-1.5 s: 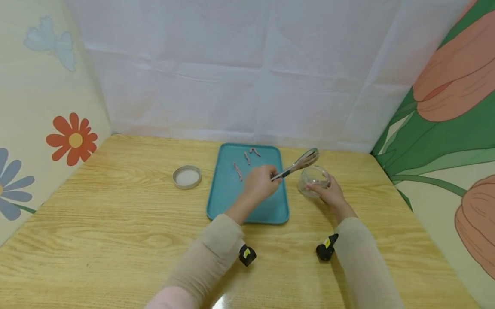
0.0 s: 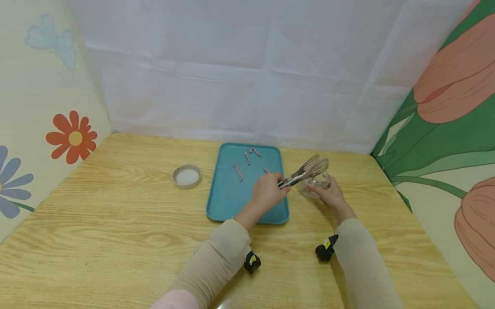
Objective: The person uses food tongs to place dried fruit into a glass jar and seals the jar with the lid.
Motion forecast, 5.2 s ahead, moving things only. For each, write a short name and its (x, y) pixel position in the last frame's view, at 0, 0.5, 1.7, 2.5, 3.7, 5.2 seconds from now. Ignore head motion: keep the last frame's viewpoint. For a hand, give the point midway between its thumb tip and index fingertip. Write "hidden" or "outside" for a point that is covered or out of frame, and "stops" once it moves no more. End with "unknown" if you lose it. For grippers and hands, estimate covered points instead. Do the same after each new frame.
metal food tongs: (302, 173) (302, 174) (298, 168) (277, 163) (230, 159) (220, 170)
left hand: (279, 186) (279, 187) (278, 178) (259, 172) (210, 170) (201, 182)

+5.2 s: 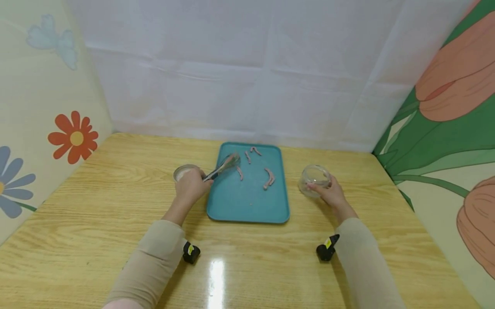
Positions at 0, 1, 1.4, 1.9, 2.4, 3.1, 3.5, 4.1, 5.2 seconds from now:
metal food tongs: (220, 169) (223, 168) (226, 168) (229, 169) (228, 168) (231, 161) (238, 155) (256, 150) (288, 156)
pink dried fruit strip: (241, 173) (241, 173) (240, 172) (239, 172) (238, 172) (243, 163) (251, 154) (267, 150) (303, 155)
left hand: (201, 181) (204, 182) (207, 181) (207, 182) (207, 182) (211, 174) (220, 169) (238, 166) (270, 170)

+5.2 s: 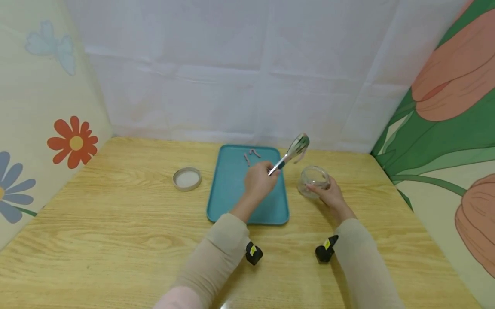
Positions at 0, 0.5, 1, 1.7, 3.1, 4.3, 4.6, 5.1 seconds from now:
metal food tongs: (287, 157) (296, 160) (301, 165) (298, 170) (263, 162) (244, 164) stops
pink dried fruit strip: (301, 155) (310, 159) (315, 164) (311, 172) hidden hidden hidden hidden
left hand: (269, 172) (278, 175) (282, 178) (280, 183) (246, 177) (227, 177) (225, 180) (222, 182)

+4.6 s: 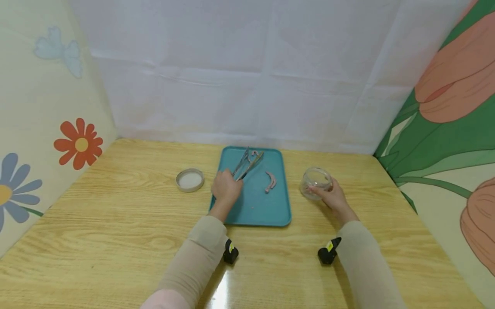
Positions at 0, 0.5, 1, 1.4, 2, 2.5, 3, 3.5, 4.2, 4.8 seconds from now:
metal food tongs: (245, 166) (244, 168) (244, 168) (243, 168) (240, 168) (237, 168) (241, 163) (252, 157) (268, 155) (287, 163)
pink dried fruit strip: (250, 160) (250, 160) (250, 160) (251, 160) (248, 161) (245, 159) (249, 154) (262, 144) (283, 139) (303, 148)
left hand: (227, 181) (225, 183) (224, 182) (223, 181) (221, 184) (218, 184) (222, 180) (233, 174) (250, 173) (268, 180)

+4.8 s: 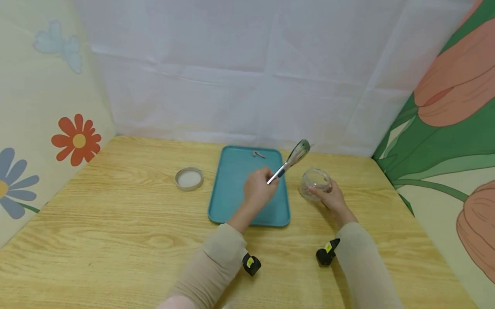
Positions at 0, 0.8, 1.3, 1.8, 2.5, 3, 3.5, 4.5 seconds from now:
metal food tongs: (288, 164) (300, 176) (300, 179) (297, 180) (299, 177) (289, 172) (269, 161) (245, 148)
pink dried fruit strip: (303, 149) (315, 163) (315, 168) (312, 170) hidden hidden hidden hidden
left hand: (268, 180) (280, 192) (280, 194) (277, 195) (280, 193) (271, 187) (252, 175) (227, 161)

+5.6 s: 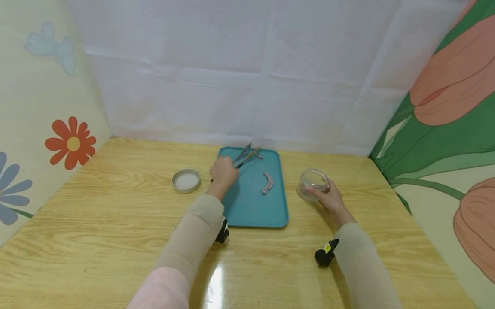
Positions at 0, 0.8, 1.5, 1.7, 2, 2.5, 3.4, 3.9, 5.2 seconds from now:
metal food tongs: (243, 158) (243, 159) (240, 160) (238, 160) (238, 159) (244, 155) (260, 149) (273, 150) (295, 172)
pink dried fruit strip: (258, 156) (255, 155) (253, 157) (252, 157) (252, 156) (259, 150) (278, 142) (294, 143) (316, 167)
left hand: (223, 169) (224, 172) (222, 173) (221, 174) (220, 174) (223, 171) (240, 163) (253, 165) (271, 184)

